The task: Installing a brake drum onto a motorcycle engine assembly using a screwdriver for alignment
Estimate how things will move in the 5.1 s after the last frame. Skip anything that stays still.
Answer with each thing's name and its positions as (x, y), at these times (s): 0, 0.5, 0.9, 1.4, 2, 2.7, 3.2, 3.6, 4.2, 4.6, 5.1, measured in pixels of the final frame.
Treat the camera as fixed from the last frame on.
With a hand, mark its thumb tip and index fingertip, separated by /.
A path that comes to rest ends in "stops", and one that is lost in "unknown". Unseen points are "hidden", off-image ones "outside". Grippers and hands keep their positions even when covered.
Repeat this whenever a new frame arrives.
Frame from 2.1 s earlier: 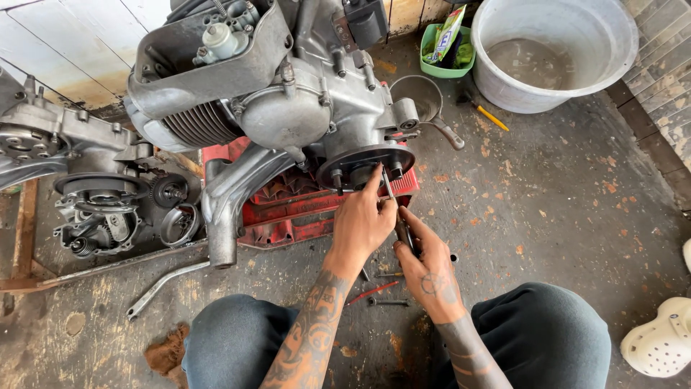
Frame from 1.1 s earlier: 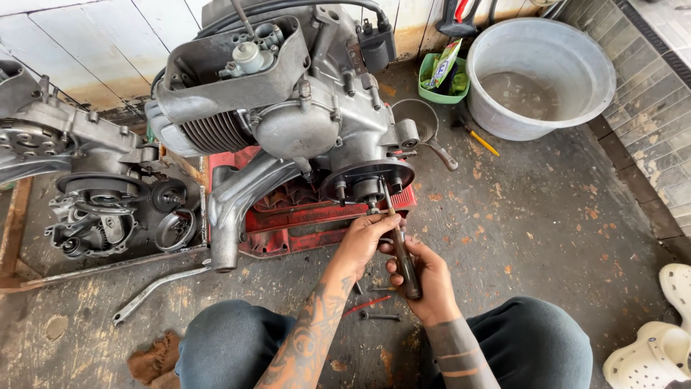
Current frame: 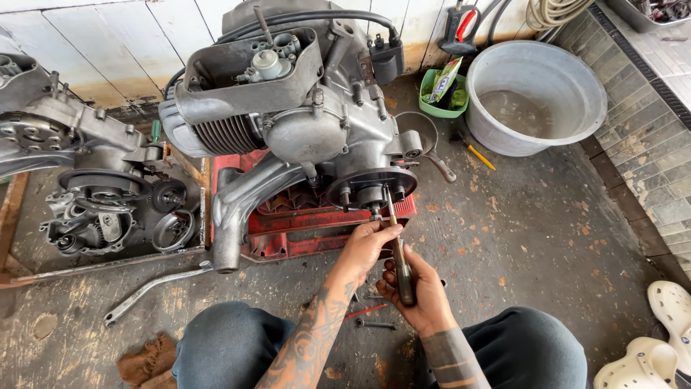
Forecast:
screwdriver with dark brown handle: (398, 247) (396, 247) (395, 247) (397, 245) (398, 247) (400, 247) (399, 243) (395, 245) (396, 235) (403, 232) (403, 229)
left hand: (395, 229)/(402, 234) (396, 228)/(398, 237) (393, 226)/(394, 239) (396, 224)/(400, 241) (397, 225)/(396, 236) (397, 224)/(395, 240) (399, 224)/(396, 240) (396, 227)/(396, 241) (395, 222)/(390, 229) (361, 197)/(358, 160) (359, 189)/(357, 171)
right hand: (412, 247)/(394, 252) (405, 250)/(389, 252) (408, 249)/(389, 251) (411, 245)/(390, 246) (408, 246)/(392, 248) (412, 243)/(391, 247) (412, 241)/(393, 243) (407, 243)/(391, 246) (393, 273)/(405, 231) (402, 258)/(410, 227) (407, 254)/(411, 227)

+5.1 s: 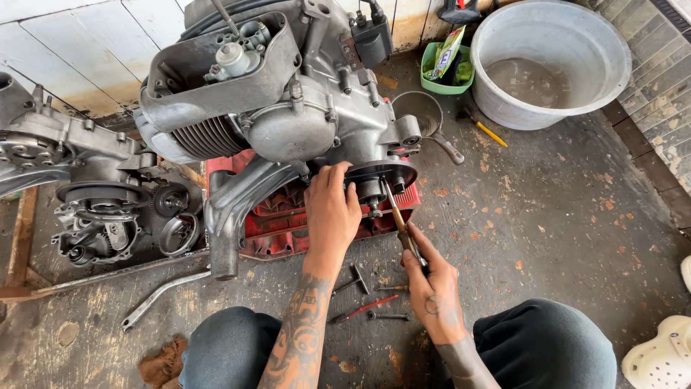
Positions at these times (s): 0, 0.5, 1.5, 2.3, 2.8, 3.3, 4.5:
screwdriver with dark brown handle: (403, 229) (402, 231) (403, 239) (399, 233) (394, 230) (394, 229) (367, 244)
left hand: (352, 187)/(349, 168) (349, 189)/(348, 169) (348, 192)/(347, 169) (352, 194)/(349, 166) (352, 193)/(349, 167) (346, 192)/(350, 166) (327, 214)/(325, 168)
right hand: (409, 256)/(412, 225) (414, 252)/(410, 224) (422, 249)/(409, 224) (398, 254)/(404, 226) (396, 251)/(395, 222) (397, 250)/(397, 220) (363, 267)/(367, 226)

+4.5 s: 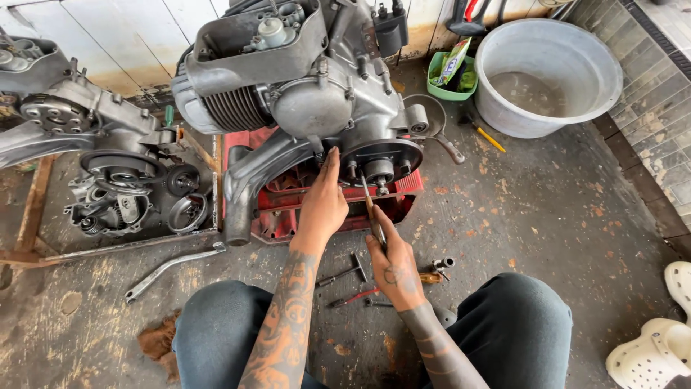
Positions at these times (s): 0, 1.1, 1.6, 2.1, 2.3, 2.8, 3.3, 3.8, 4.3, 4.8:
screwdriver with dark brown handle: (373, 216) (371, 212) (371, 207) (366, 206) (366, 206) (365, 204) (370, 208) (417, 244) (445, 247) (430, 255)
left hand: (336, 191)/(337, 148) (338, 190)/(337, 149) (338, 186)/(341, 153) (336, 181)/(340, 158) (336, 180)/(339, 159) (332, 179)/(338, 158) (335, 188)/(342, 154) (334, 212)/(333, 192) (382, 248)/(384, 254) (366, 264)/(369, 255)
right hand: (368, 236)/(373, 201) (367, 232)/(372, 197) (369, 233)/(374, 199) (359, 231)/(368, 194) (358, 232)/(367, 194) (359, 229)/(369, 193) (361, 228)/(370, 190) (422, 275)/(419, 243) (453, 279)/(453, 246) (442, 290)/(437, 258)

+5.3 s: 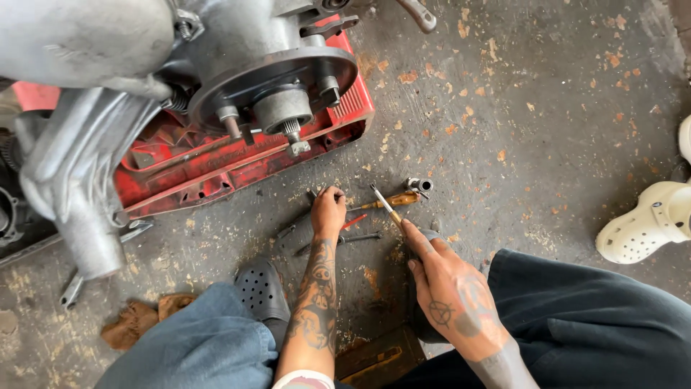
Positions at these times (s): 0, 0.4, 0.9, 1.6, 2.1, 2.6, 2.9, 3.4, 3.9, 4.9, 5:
screwdriver with dark brown handle: (397, 220) (394, 223) (372, 253) (376, 247) (375, 244) (377, 244) (378, 243) (380, 240) (368, 236) (327, 184) (327, 181)
small dark screw: (338, 197) (345, 192) (323, 178) (327, 177) (327, 178) (329, 182) (331, 182) (337, 186) (331, 174) (300, 131) (298, 122)
left hand: (341, 199)/(341, 197) (345, 193)/(346, 188) (311, 183)/(314, 171) (318, 184)/(322, 175) (319, 184)/(322, 175) (320, 183)/(323, 176) (323, 183)/(324, 177) (333, 185)/(329, 178) (325, 172)/(321, 177) (306, 157)/(286, 130) (304, 155)/(283, 127)
right hand: (419, 267)/(410, 222) (406, 264)/(398, 215) (396, 296)/(383, 247) (397, 293)/(385, 243) (400, 291)/(386, 242) (407, 286)/(385, 238) (406, 287)/(386, 241) (408, 284)/(390, 241) (382, 280)/(376, 232) (349, 245)/(351, 191) (354, 245)/(352, 191)

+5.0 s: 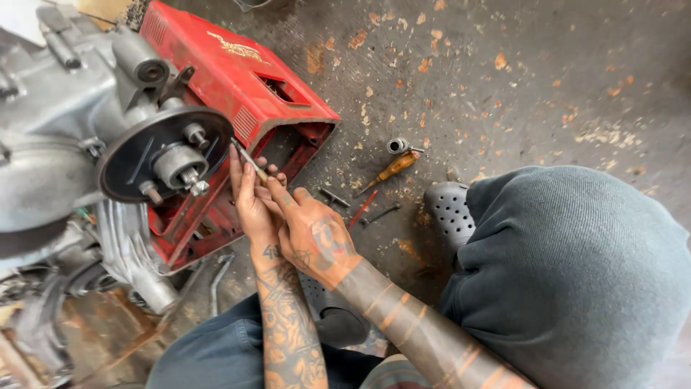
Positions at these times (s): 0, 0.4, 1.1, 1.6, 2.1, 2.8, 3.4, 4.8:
screwdriver with dark brown handle: (265, 178) (263, 180) (253, 182) (256, 189) (265, 189) (254, 196) (265, 207) (284, 193)
small dark screw: (233, 140) (230, 149) (224, 153) (226, 162) (233, 161) (224, 165) hidden hidden
left hand: (246, 165)/(230, 149) (251, 167)/(234, 151) (272, 168)/(261, 154) (265, 175)/(256, 163) (248, 182)/(238, 168) (235, 187)/(231, 180) (228, 175)/(239, 169) (268, 191)/(280, 218)
right hand: (287, 225)/(271, 182) (286, 214)/(276, 172) (274, 227)/(264, 183) (279, 234)/(257, 195) (287, 235)/(268, 192) (268, 232)/(254, 194) (268, 214)/(255, 194) (308, 178)/(305, 189)

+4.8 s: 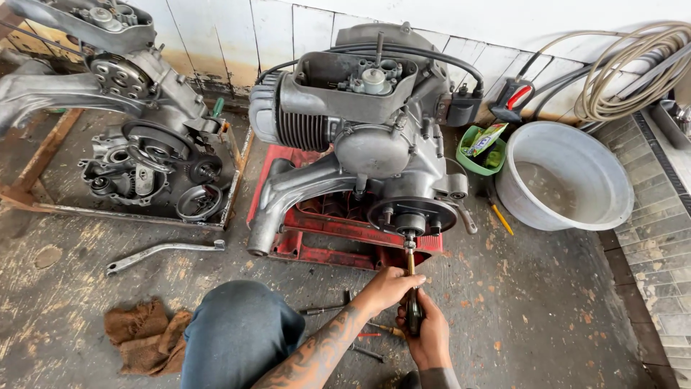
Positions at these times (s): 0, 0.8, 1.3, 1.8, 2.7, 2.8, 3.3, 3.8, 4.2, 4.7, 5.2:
left hand: (421, 279)/(407, 296) (420, 275)/(408, 276) (417, 274)/(411, 291) (421, 270)/(409, 286) (423, 273)/(414, 282) (418, 267)/(409, 284) (422, 272)/(409, 286) (420, 270)/(404, 287) (421, 272)/(410, 288) (421, 274)/(407, 285) (422, 278)/(404, 283)

